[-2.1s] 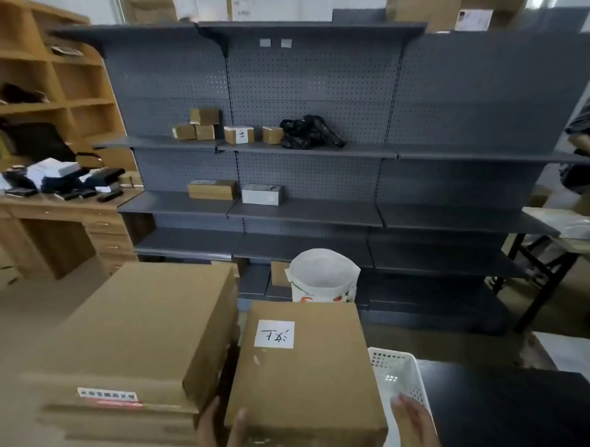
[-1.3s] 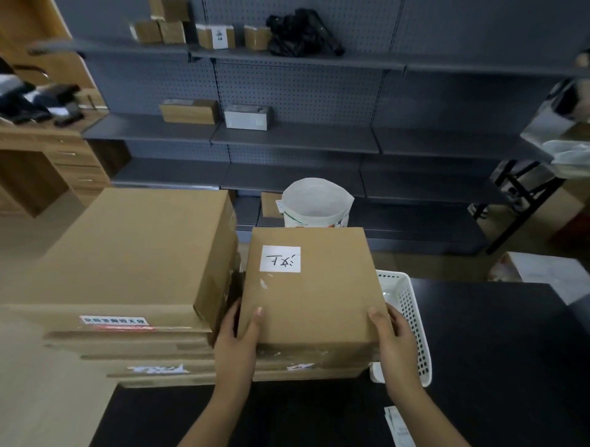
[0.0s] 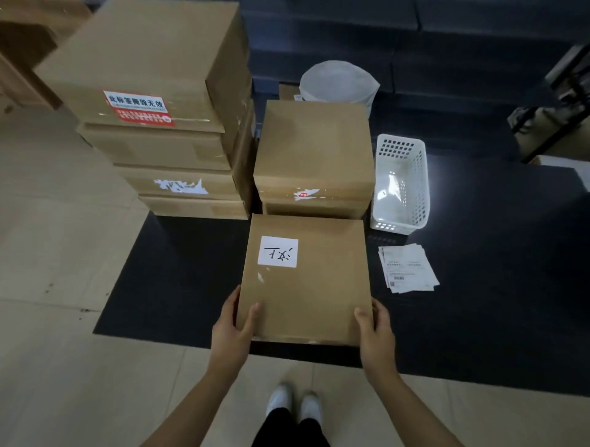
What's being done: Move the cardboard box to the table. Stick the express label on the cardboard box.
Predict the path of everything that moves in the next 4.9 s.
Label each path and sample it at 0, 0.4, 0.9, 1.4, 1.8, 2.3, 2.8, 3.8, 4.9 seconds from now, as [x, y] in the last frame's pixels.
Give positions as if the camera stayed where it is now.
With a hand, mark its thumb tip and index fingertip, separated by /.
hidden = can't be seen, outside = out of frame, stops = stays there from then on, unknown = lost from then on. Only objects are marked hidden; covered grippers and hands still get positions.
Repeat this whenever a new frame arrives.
white printed express label: [407, 268] [407, 268] [407, 268] [407, 268] [407, 268] [407, 265] [408, 245] [300, 258] [295, 250]
left hand: [257, 303]/[240, 285] [261, 304]/[245, 284] [311, 284]/[311, 255] [390, 255]/[387, 236] [395, 247]/[391, 238] [400, 243]/[394, 236] [399, 231]/[396, 229] [280, 234]/[285, 233] [306, 258]/[317, 246]
right hand: [359, 308]/[366, 296] [357, 309]/[366, 298] [387, 314]/[390, 306] [419, 281]/[423, 260] [409, 279]/[406, 249] [417, 268]/[408, 254] [419, 256]/[414, 240] [334, 243]/[327, 252] [313, 249]/[306, 255]

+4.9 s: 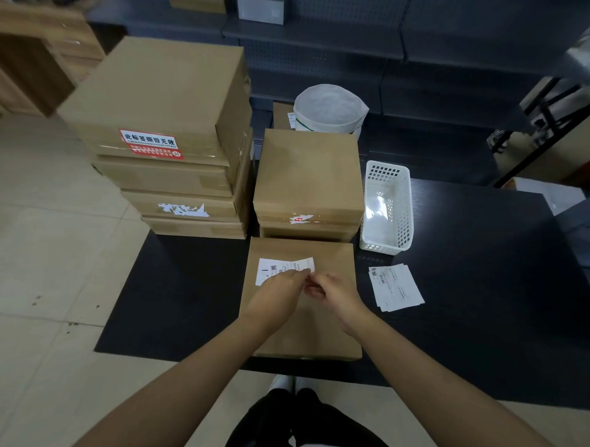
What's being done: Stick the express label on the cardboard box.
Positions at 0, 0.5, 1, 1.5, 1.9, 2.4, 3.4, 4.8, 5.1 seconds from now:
white printed express label: [291, 272] [292, 272] [297, 271] [303, 265] [292, 244] [303, 247] [341, 223] [308, 295] [318, 293]
glossy white label backing paper: hidden hidden hidden [317, 268] [323, 253] [319, 273] [383, 221] [381, 215] [381, 215]
left hand: [302, 280]/[311, 269] [299, 280]/[309, 265] [308, 278]/[314, 281] [285, 258]/[292, 264] [272, 225]/[279, 230] [292, 219]/[299, 227] [333, 197]/[339, 205] [275, 318]/[285, 313] [285, 320]/[294, 311]
right hand: [308, 272]/[301, 277] [308, 274]/[302, 278] [311, 277]/[307, 281] [328, 277]/[323, 276] [366, 287]/[360, 288] [314, 260]/[309, 262] [395, 210]/[393, 213] [332, 285]/[327, 290] [343, 282]/[339, 293]

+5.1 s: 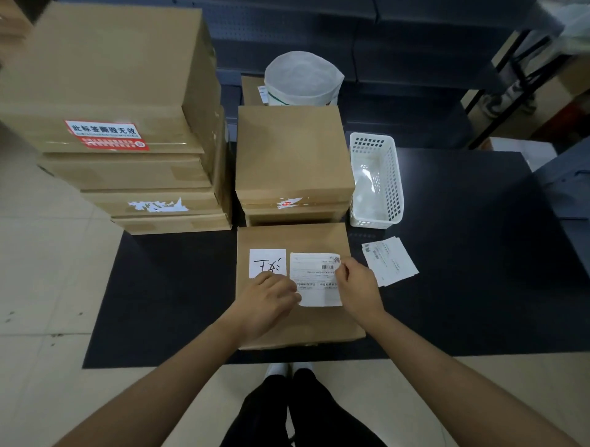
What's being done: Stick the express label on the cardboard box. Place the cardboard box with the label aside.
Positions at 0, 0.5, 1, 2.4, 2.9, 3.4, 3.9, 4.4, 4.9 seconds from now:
cardboard box with handwritten sticker: [298, 283] [298, 283] [298, 283] [298, 283] [298, 283] [298, 283] [296, 282] [309, 295] [463, 315]
white printed express label: [315, 279] [315, 278] [312, 273] [317, 279] [317, 279] [317, 279] [315, 280] [331, 292] [487, 316]
left hand: [286, 311]/[294, 302] [289, 317]/[298, 302] [307, 287]/[311, 262] [300, 299]/[282, 272] [312, 325]/[305, 291] [303, 313]/[280, 285] [260, 298]/[236, 286] [271, 311]/[249, 294] [431, 334]/[396, 312]
right hand: [340, 265]/[337, 276] [337, 265]/[340, 251] [313, 282]/[320, 253] [325, 292]/[345, 262] [317, 319]/[322, 284] [322, 309]/[345, 277] [333, 300]/[353, 284] [353, 316]/[373, 296] [522, 346]/[525, 327]

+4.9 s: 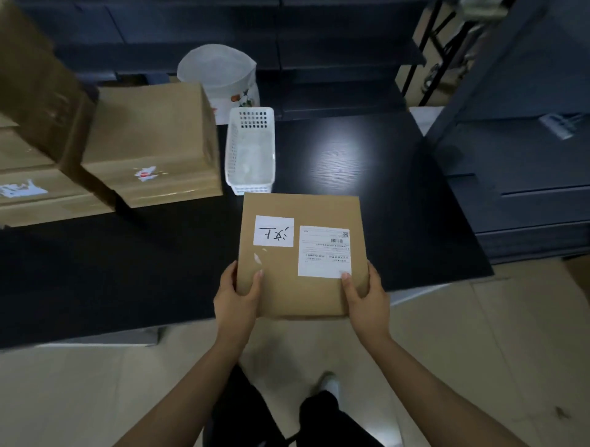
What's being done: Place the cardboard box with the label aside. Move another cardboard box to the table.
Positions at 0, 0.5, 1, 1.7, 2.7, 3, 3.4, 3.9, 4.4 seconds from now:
cardboard box with handwritten sticker: [302, 253] [356, 220] [347, 134] [323, 126] [326, 135] stops
white printed express label: [324, 252] [375, 215] [361, 129] [336, 122] stops
left hand: [259, 271]/[237, 259] [317, 235]/[298, 223] [318, 142]/[300, 140] [299, 133]/[284, 133] [292, 153]/[288, 140] [264, 185]/[259, 175] [216, 205]/[211, 191] [136, 209]/[132, 195] [75, 150]/[58, 151]
right hand: [345, 271]/[364, 259] [400, 232]/[412, 224] [382, 137]/[391, 136] [351, 129]/[361, 129] [336, 154]/[338, 143] [315, 178]/[312, 163] [266, 193]/[264, 182] [199, 206]/[199, 192] [193, 141]/[210, 140]

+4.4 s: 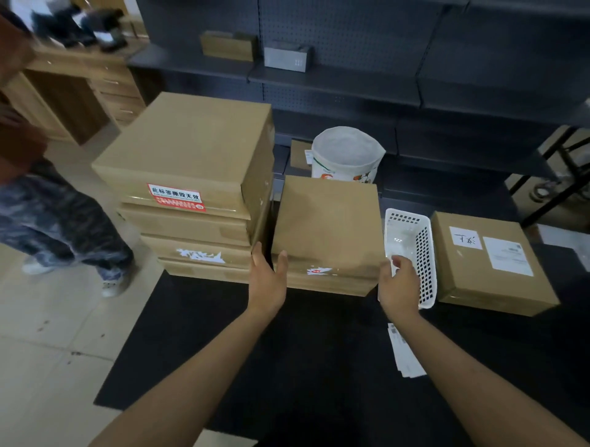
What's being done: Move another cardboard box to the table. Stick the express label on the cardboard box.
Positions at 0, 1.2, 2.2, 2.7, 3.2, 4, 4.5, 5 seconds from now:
plain cardboard box with torn sticker: [328, 228] [330, 319] [317, 369] stops
white printed express label: [406, 350] [406, 350] [406, 350] [406, 350] [411, 346] [402, 309] [321, 299] [294, 311]
left hand: [286, 249]/[261, 239] [269, 366]/[258, 344] [294, 377]/[291, 349] [401, 331]/[401, 310] [411, 320]/[410, 308] [399, 292]/[395, 282] [310, 282]/[306, 274] [278, 297]/[275, 277]
right hand: [385, 258]/[393, 256] [387, 374]/[401, 355] [399, 402]/[405, 390] [427, 366]/[431, 348] [409, 366]/[429, 326] [409, 331]/[423, 287] [357, 299]/[348, 301] [324, 316]/[312, 318]

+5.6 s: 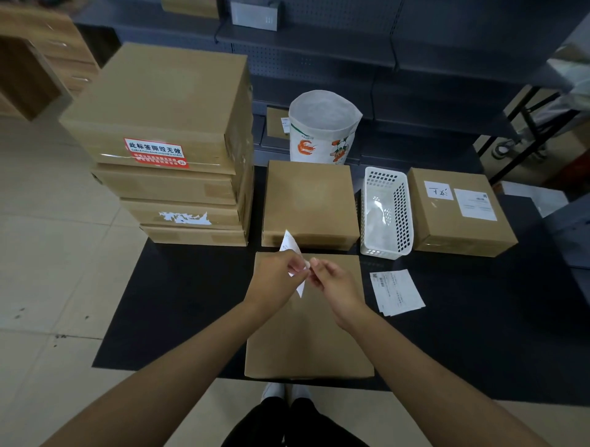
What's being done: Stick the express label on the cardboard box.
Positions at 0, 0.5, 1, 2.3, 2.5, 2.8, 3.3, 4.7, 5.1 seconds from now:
white printed express label: [293, 261] [311, 257] [314, 260] [311, 259] [308, 247] [311, 219] [346, 217] [304, 298] [316, 288]
glossy white label backing paper: hidden hidden hidden [327, 264] [335, 260] [357, 255] [383, 219] [382, 229] [382, 229]
left hand: [307, 269]/[305, 268] [305, 273]/[304, 274] [311, 277]/[310, 276] [293, 250]/[296, 253] [287, 222]/[290, 234] [290, 194]/[296, 204] [330, 193]/[339, 200] [286, 331]/[306, 311] [290, 321]/[302, 310]
right hand: [312, 260]/[303, 264] [308, 271]/[305, 274] [314, 278]/[311, 281] [339, 269]/[330, 266] [346, 268]/[340, 268] [385, 255]/[376, 258] [392, 217]/[390, 221] [325, 300]/[331, 290] [345, 307]/[350, 307]

